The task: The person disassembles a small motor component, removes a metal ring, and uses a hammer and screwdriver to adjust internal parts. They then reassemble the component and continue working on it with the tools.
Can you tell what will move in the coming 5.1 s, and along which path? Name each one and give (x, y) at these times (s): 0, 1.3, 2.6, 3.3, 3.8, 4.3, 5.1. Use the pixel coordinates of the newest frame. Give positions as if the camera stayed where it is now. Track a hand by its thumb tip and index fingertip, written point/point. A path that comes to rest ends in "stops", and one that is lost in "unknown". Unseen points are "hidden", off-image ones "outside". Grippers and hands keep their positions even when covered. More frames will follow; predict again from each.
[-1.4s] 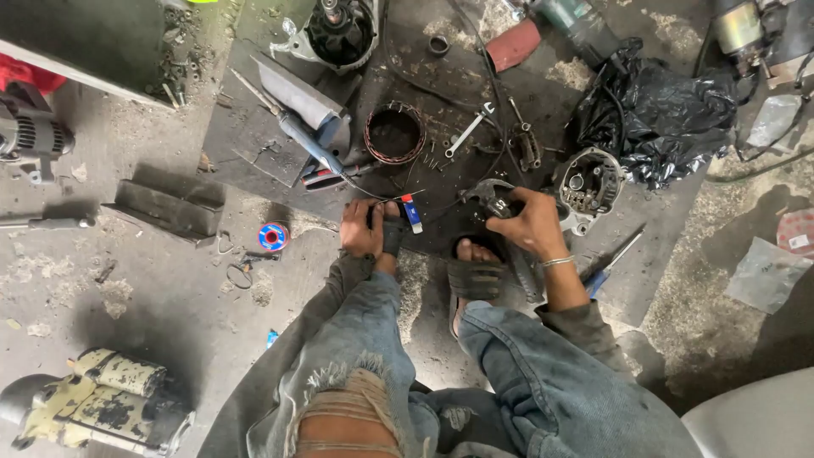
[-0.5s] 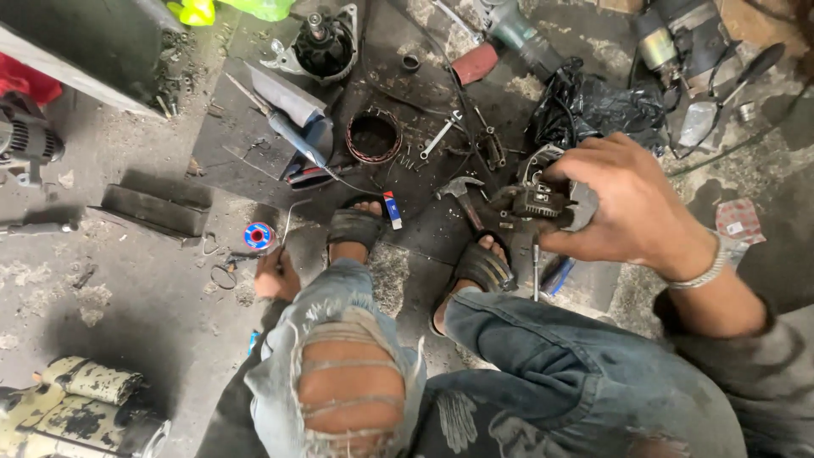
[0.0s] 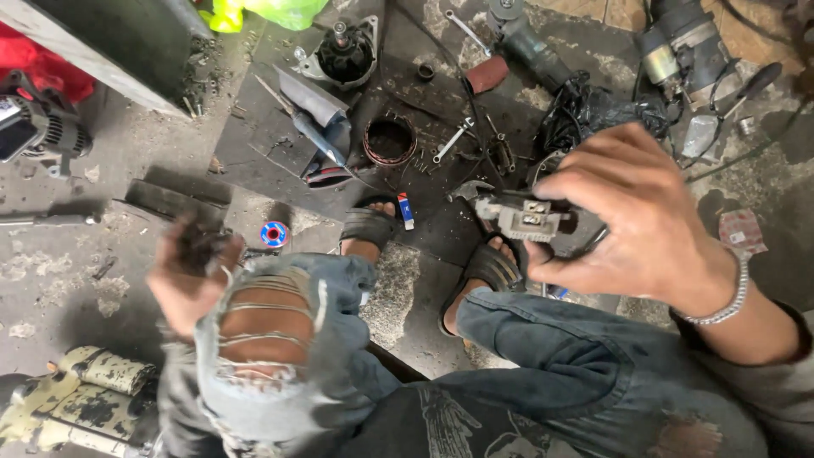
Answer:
dark voltage regulator with brush holder: (534, 218) (508, 275) (499, 277) (497, 277) (494, 279) (461, 270) (457, 184)
left hand: (235, 238)/(201, 208) (467, 301)/(478, 261) (462, 295)/(469, 259) (461, 294)/(468, 261) (460, 299)/(468, 261) (440, 297)/(455, 253) (451, 170)/(438, 194)
right hand: (527, 240)/(543, 195) (489, 311)/(511, 254) (485, 311)/(505, 253) (485, 306)/(502, 254) (482, 318)/(499, 255) (461, 308)/(472, 253) (503, 202)/(496, 161)

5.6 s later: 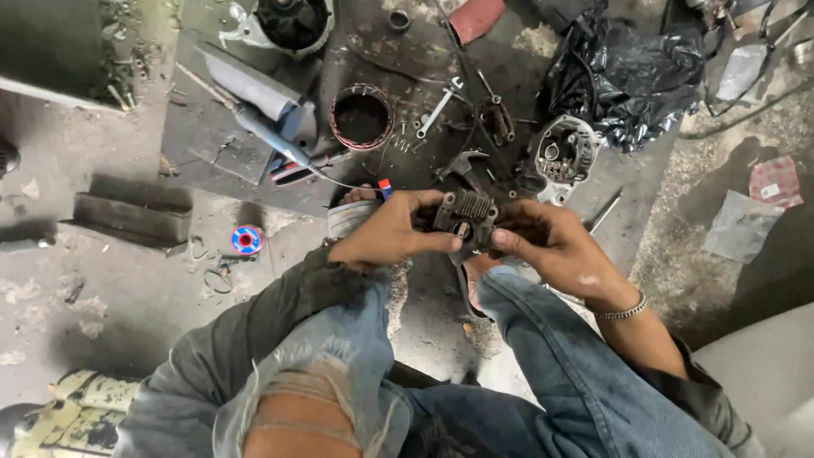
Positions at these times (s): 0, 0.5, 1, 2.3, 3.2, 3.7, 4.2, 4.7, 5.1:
dark voltage regulator with brush holder: (466, 220) (513, 211) (529, 199) (234, 194) (262, 169) (264, 163) (259, 157) stops
blue-handled soldering iron: (254, 123) (254, 123) (254, 123) (249, 124) (428, 164) (417, 173) (415, 170) stops
left hand: (467, 244)/(469, 212) (497, 245)/(503, 188) (503, 191)/(499, 182) (224, 195)/(232, 184) (258, 160)/(252, 140) (258, 153)/(251, 134) (253, 149)/(244, 134) stops
right hand: (495, 236)/(489, 219) (534, 232)/(531, 216) (536, 228)/(541, 213) (269, 165)/(286, 138) (432, 172)/(430, 159) (428, 189)/(432, 170) (426, 184)/(430, 166) (424, 184)/(428, 171) (419, 183)/(423, 170)

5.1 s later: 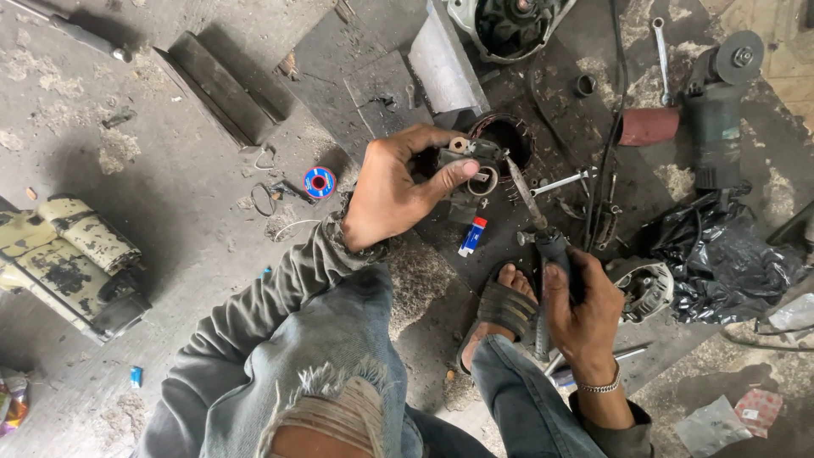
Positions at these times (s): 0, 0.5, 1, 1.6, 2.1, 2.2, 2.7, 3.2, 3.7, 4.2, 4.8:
dark voltage regulator with brush holder: (473, 170) (470, 171) (484, 173) (525, 184) (554, 191) (550, 193) (537, 180) (545, 187) stops
blue-handled soldering iron: (552, 247) (551, 245) (557, 249) (614, 283) (608, 300) (600, 299) (562, 298) (564, 297) stops
left hand: (474, 165)/(464, 139) (471, 164)/(463, 139) (488, 167)/(479, 140) (566, 158)/(571, 131) (554, 180)/(554, 159) (547, 183)/(545, 161) (535, 170)/(526, 147) (545, 184)/(538, 156) stops
right hand: (555, 266)/(563, 255) (553, 264)/(561, 253) (558, 268)/(567, 256) (610, 291)/(616, 301) (608, 321)/(617, 306) (599, 320)/(612, 305) (563, 323)/(578, 304) stops

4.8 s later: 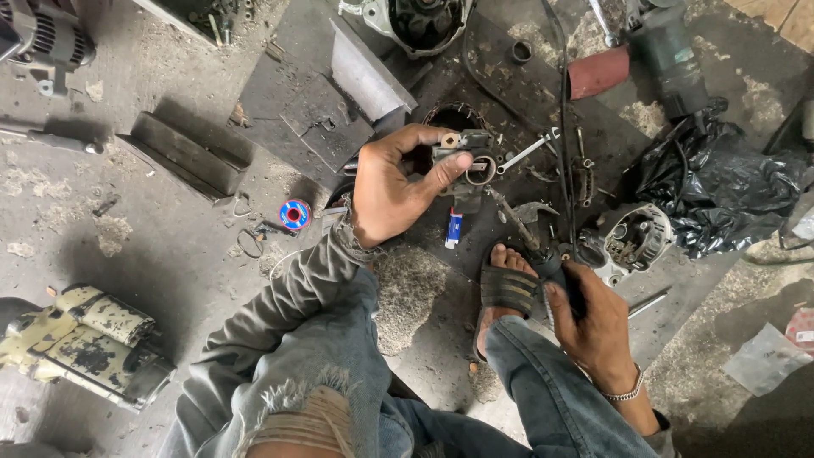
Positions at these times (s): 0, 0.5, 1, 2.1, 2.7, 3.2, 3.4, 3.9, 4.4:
dark voltage regulator with brush holder: (471, 164) (469, 163) (470, 160) (473, 164) (475, 165) (481, 163) (480, 162) (480, 166) (623, 134)
blue-handled soldering iron: (548, 263) (550, 267) (547, 269) (550, 265) (550, 267) (551, 269) (553, 268) (551, 266) (637, 272)
left hand: (464, 157)/(455, 136) (462, 157)/(453, 136) (459, 154)/(452, 133) (464, 163)/(458, 138) (469, 161)/(462, 135) (473, 161)/(466, 134) (472, 159)/(464, 133) (473, 164)/(465, 140) (604, 140)/(607, 98)
right hand: (550, 291)/(562, 268) (550, 290)/(561, 270) (550, 293)/(558, 274) (553, 291)/(563, 272) (553, 292)/(562, 274) (555, 294)/(564, 273) (560, 293)/(568, 277) (554, 291)/(566, 270) (627, 283)/(633, 272)

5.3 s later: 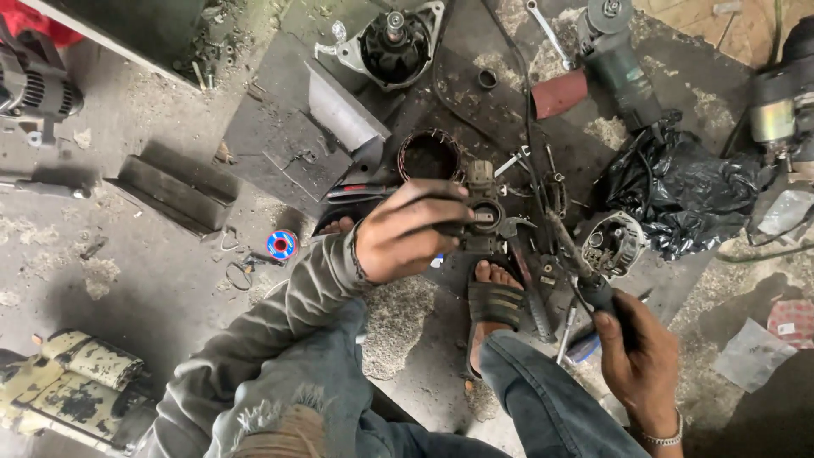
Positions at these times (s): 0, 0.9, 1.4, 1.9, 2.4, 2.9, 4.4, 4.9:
dark voltage regulator with brush holder: (482, 211) (496, 231) (495, 227) (492, 224) (490, 221) (485, 212) (455, 201) (529, 204)
blue-handled soldering iron: (596, 294) (619, 301) (604, 321) (603, 322) (598, 319) (627, 303) (522, 40) (505, 63)
left hand: (459, 245)/(450, 243) (476, 269)/(474, 262) (474, 262)/(480, 251) (472, 256)/(476, 251) (472, 252)/(471, 253) (472, 251)/(448, 253) (460, 211)/(447, 193) (536, 226)/(522, 195)
right hand: (602, 315)/(606, 298) (625, 330)/(637, 304) (614, 352)/(622, 323) (612, 352)/(619, 322) (606, 353)/(618, 318) (629, 329)/(644, 307) (518, 53)/(533, 54) (570, 213)/(574, 226)

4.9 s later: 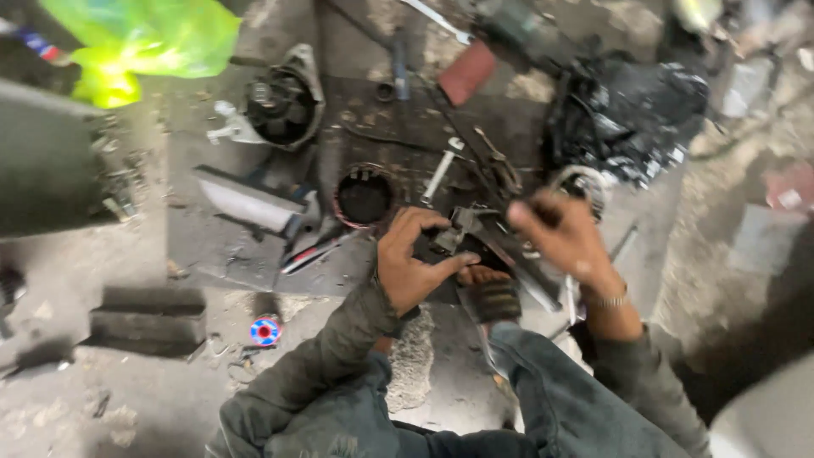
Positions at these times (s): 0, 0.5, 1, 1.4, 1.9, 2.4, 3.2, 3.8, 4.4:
dark voltage regulator with brush holder: (458, 233) (611, 268) (683, 280) (654, 284) (655, 271) (498, 311) (411, 306) (412, 298) (412, 295)
round silver alternator rear housing: (579, 191) (579, 191) (581, 203) (585, 207) (581, 220) (435, 294) (414, 302) stops
left hand: (474, 251)/(448, 227) (603, 307)/(611, 260) (596, 261)/(567, 175) (565, 260)/(579, 172) (555, 259)/(588, 180) (424, 332)/(425, 263) (390, 332)/(398, 271) stops
right hand: (511, 212)/(523, 218) (609, 269)/(601, 287) (674, 293)/(674, 295) (662, 297)/(653, 297) (679, 297)/(667, 295) (515, 327)/(517, 297) (435, 311)/(432, 311) (439, 304)/(426, 294) (413, 301)/(419, 289)

